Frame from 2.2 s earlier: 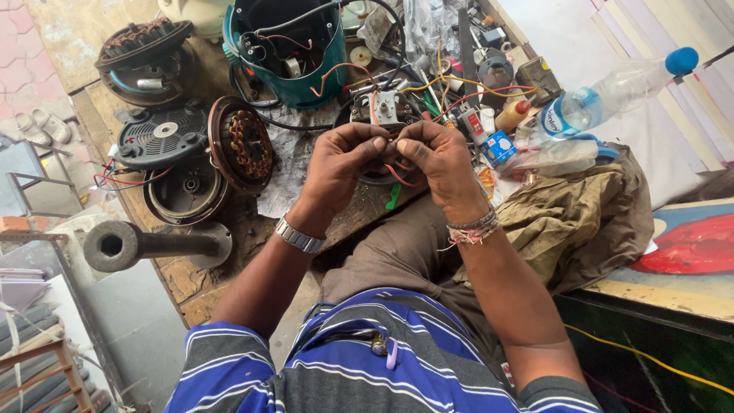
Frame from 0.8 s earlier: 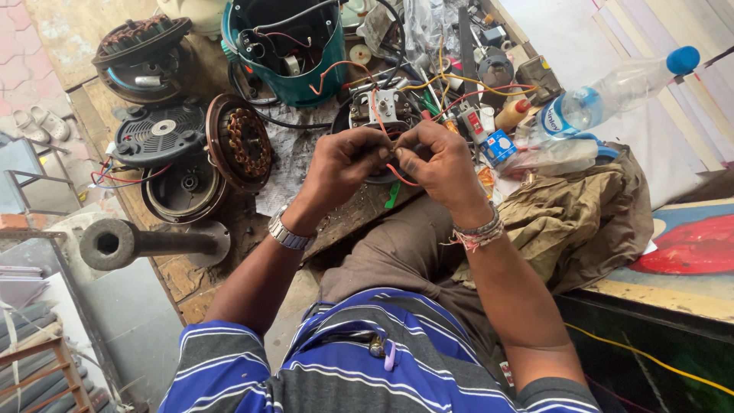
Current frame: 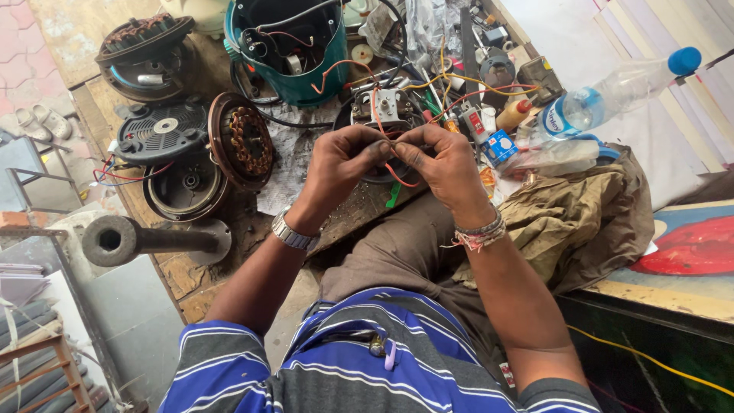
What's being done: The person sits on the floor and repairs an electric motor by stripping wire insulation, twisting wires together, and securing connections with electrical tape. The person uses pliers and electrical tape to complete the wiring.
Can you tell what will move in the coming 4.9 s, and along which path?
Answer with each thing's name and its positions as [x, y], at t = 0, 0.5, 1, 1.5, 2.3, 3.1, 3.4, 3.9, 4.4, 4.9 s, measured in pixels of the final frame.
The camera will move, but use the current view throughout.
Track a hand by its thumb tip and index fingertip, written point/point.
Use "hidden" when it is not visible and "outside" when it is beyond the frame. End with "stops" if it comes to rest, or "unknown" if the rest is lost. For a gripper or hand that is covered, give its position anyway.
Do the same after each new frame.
red-handled pliers: hidden hidden hidden hidden [443, 136] [440, 138] [443, 140] [431, 228] [395, 206] [397, 200]
bunch of red-orange motor wires: [390, 163] [390, 164] [390, 163] [404, 156] [401, 142] [398, 145] [394, 148] [398, 152] [396, 151] [405, 155]
orange-handled screwdriver: hidden hidden hidden [475, 138] [459, 119] stops
left hand: [385, 146]/[389, 144] [388, 149]/[387, 143] [386, 144]/[388, 144] [380, 139]/[383, 142] [360, 127]/[364, 129] [352, 128]/[355, 131] [356, 133]/[360, 137] [368, 135]/[373, 138] [366, 136]/[371, 136] [379, 148]/[383, 149]
right hand: [399, 149]/[397, 145] [397, 150]/[396, 144] [399, 149]/[401, 143] [443, 133]/[451, 124] [438, 161]/[446, 155] [443, 130]/[449, 146] [454, 133]/[441, 142] [409, 262]/[407, 240] [382, 240]/[383, 217] [384, 213]/[379, 202]

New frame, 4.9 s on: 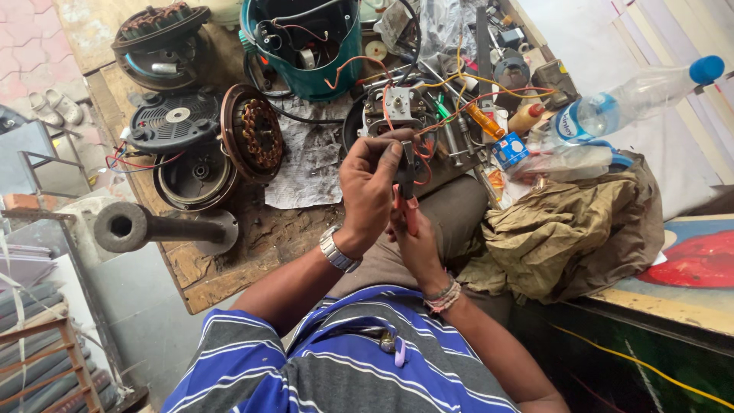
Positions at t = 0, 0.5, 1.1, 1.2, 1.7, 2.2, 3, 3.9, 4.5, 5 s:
red-handled pliers: [408, 197] [410, 222] [459, 147] [458, 137] hidden hidden [469, 138] stops
bunch of red-orange motor wires: [421, 153] [402, 147] [402, 151] [402, 150] [403, 150] [408, 144] [397, 138] [401, 138] [401, 144] [401, 151]
left hand: [395, 144]/[398, 146] [370, 127]/[377, 124] [383, 127]/[386, 129] [385, 128]/[387, 130] [390, 129]/[393, 129] [394, 135]/[390, 134] [381, 121]/[376, 121] [391, 130]/[392, 130] [395, 125]/[395, 127] [396, 130]/[398, 129]
right hand: [395, 210]/[390, 199] [407, 243]/[402, 230] [457, 170]/[475, 150] [466, 155]/[476, 143] [417, 153]/[413, 133] [430, 146]/[422, 126] [399, 161]/[402, 150] [409, 150]/[418, 126] [401, 140]/[414, 120] [406, 144]/[411, 132]

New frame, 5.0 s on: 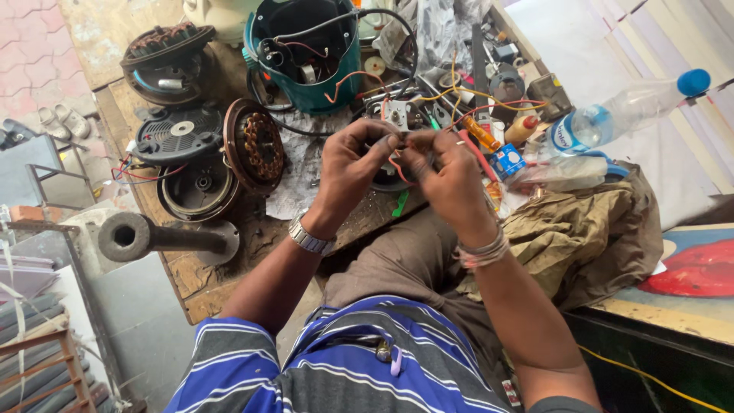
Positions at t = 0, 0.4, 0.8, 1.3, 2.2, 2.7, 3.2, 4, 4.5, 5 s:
bunch of red-orange motor wires: [399, 158] [401, 151] [397, 147] [359, 118] [381, 130] stops
single orange motor lead wire: [356, 72] [356, 72] [356, 72] [356, 72] [356, 72] [350, 88] [366, 103] [355, 90] stops
yellow motor lead wire: hidden hidden hidden hidden hidden hidden hidden hidden [420, 149] [453, 180]
left hand: [394, 138]/[396, 136] [393, 135]/[395, 133] [384, 126]/[384, 122] [325, 112]/[325, 111] [334, 107]/[324, 84] [343, 133]/[346, 133] [369, 159]/[371, 159] [339, 145]/[336, 139] [415, 198]/[411, 160] [419, 192]/[425, 178]
right hand: [404, 152]/[409, 140] [411, 150]/[412, 138] [413, 152]/[418, 141] [429, 163]/[448, 129] [395, 216]/[395, 206] [397, 212]/[395, 204] [376, 187]/[375, 186] [427, 178]/[426, 168] [436, 166]/[435, 154] [494, 179]/[496, 174]

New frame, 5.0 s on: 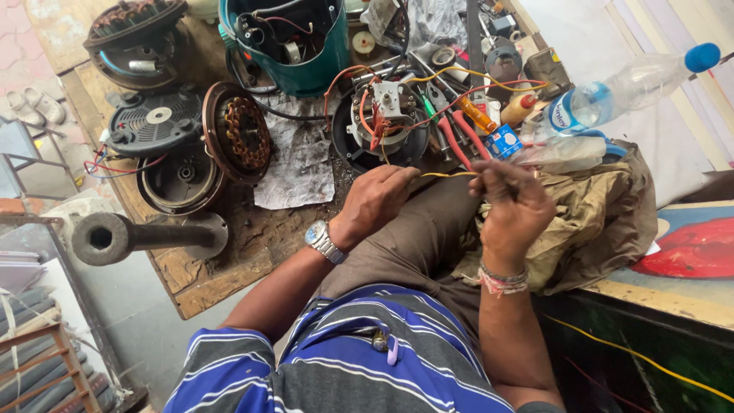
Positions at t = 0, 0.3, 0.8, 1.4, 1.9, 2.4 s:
yellow motor lead wire: [445, 174] [440, 175] [413, 218] stops
left hand: [410, 183]/[416, 170] [415, 172]/[416, 159] [386, 203]/[381, 179] [381, 215]/[379, 206] [388, 218]/[391, 206] [388, 217]/[388, 207]
right hand: [487, 170]/[489, 165] [466, 190]/[472, 174] [504, 293]/[513, 291] [528, 357]/[540, 356] [560, 306]/[562, 302] [517, 325]/[530, 320]

